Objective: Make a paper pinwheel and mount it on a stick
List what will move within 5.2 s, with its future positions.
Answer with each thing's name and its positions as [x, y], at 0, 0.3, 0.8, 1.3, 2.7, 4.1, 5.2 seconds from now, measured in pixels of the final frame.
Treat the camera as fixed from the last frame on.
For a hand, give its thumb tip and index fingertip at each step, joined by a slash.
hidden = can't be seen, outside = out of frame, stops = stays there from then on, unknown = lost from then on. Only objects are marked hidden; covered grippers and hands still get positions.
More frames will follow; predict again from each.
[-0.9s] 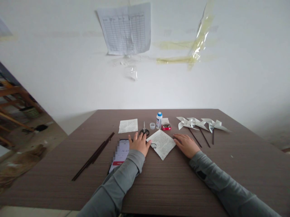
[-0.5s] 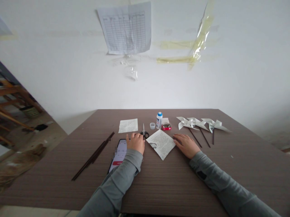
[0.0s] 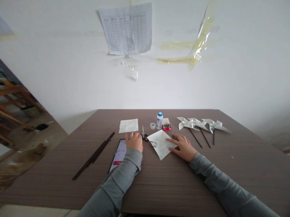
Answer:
black-handled scissors: [144, 134] [144, 132] [148, 133] [153, 137] [160, 141] [169, 141] [173, 138]
left hand: [138, 140]/[143, 140] [139, 138]/[142, 137] [144, 138]/[147, 138] [150, 145]/[154, 146] [152, 147]/[156, 143] stops
right hand: [167, 148]/[164, 139] [168, 149]/[163, 141] [169, 147]/[164, 141] [169, 147]/[164, 141] [170, 143]/[166, 141] [174, 143]/[170, 142] [175, 142]/[175, 141]

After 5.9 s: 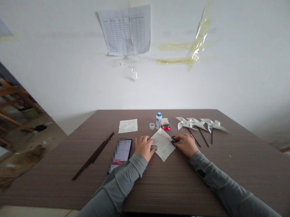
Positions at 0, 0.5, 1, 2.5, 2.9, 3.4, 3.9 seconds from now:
black-handled scissors: [173, 139] [175, 135] [177, 133] [177, 131] [179, 131] [178, 132] [174, 141]
creased printed paper square: [163, 144] [164, 139] [164, 134] [164, 134] [162, 134] [157, 130] [154, 129]
left hand: [152, 148]/[155, 143] [155, 146]/[155, 147] [160, 146]/[159, 143] [164, 144]/[156, 145] [163, 147]/[156, 146] [161, 143]/[154, 143] [158, 141]/[151, 142]
right hand: [175, 143]/[173, 140] [176, 139]/[178, 138] [174, 136]/[177, 134] [174, 135]/[178, 133] [176, 134]/[179, 131] [177, 138]/[177, 133] [170, 143]/[171, 141]

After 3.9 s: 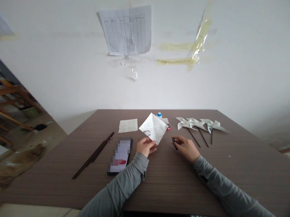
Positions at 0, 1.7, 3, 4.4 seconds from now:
black-handled scissors: [174, 141] [164, 151] stops
creased printed paper square: [154, 128] hidden [148, 126] [148, 125]
right hand: [169, 142]/[170, 141] [162, 156]/[162, 155] [161, 157]/[162, 156] [159, 157]/[160, 156]

